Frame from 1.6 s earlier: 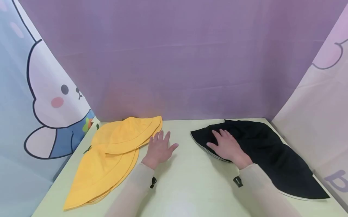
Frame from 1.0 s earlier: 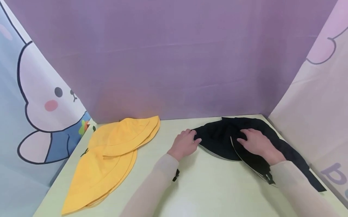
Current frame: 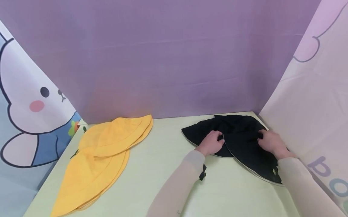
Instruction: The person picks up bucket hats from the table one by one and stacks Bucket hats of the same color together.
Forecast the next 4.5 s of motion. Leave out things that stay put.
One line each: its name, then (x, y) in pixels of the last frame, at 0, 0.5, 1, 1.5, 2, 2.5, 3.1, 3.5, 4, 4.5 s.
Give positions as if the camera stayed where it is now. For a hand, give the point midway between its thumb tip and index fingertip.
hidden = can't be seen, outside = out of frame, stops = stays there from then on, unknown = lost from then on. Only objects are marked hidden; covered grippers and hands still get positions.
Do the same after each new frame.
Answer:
black bucket hat: (257, 156) (256, 154) (250, 159) (227, 159) (197, 161) (176, 168) (176, 168) (176, 168) (170, 170) (170, 170)
left hand: (222, 137) (226, 140) (221, 143) (197, 145) (166, 154) (144, 163) (145, 162) (147, 163) (140, 167) (141, 167)
right hand: (259, 136) (257, 136) (251, 138) (227, 132) (194, 133) (175, 137) (198, 145) (204, 161) (198, 159) (199, 159)

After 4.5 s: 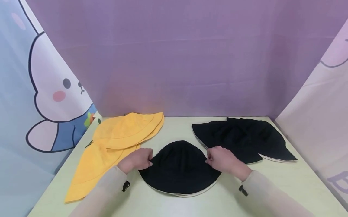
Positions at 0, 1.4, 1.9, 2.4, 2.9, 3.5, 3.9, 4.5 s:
black bucket hat: (229, 139) (229, 139) (228, 141) (227, 142) (226, 138) (214, 134) (200, 135) (187, 150)
left hand: (150, 163) (169, 142) (190, 130) (194, 131) (192, 126) (175, 128) (161, 132) (146, 152)
right hand: (209, 161) (252, 153) (251, 151) (252, 152) (253, 142) (240, 136) (228, 137) (219, 150)

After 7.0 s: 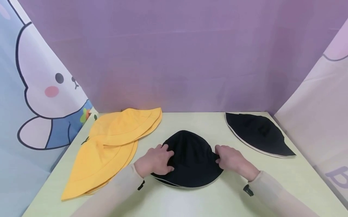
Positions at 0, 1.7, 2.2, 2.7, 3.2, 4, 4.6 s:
black bucket hat: (259, 134) hidden (250, 135) (244, 135) (238, 135) (234, 135) (235, 131)
left hand: (172, 162) (173, 163) (173, 163) (192, 146) (203, 127) (205, 128) (205, 121)

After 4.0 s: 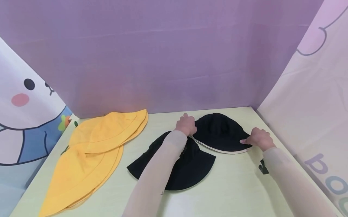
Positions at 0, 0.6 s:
left hand: (192, 127) (191, 119)
right hand: (247, 140) (250, 133)

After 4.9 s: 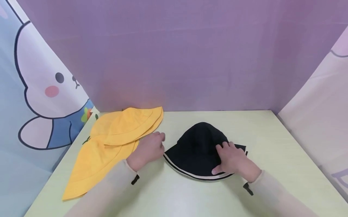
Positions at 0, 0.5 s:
black bucket hat: (204, 151) (217, 142)
left hand: (160, 144) (126, 129)
right hand: (214, 160) (226, 152)

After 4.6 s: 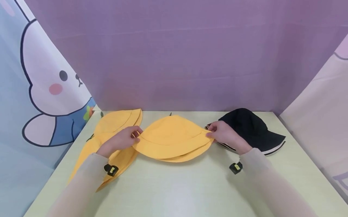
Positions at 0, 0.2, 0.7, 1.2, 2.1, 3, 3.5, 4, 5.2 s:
yellow bucket hat: (173, 139) (180, 144) (189, 158) stops
yellow bucket hat: (95, 152) (95, 152) (95, 152) (95, 152) (95, 152) (97, 154) (99, 154) (123, 156) (140, 155)
left hand: (140, 137) (146, 141) (155, 155) (156, 157) (151, 150) (139, 136) (139, 132) (152, 131) (170, 151)
right hand: (206, 135) (214, 142) (224, 159) (223, 159) (212, 161) stops

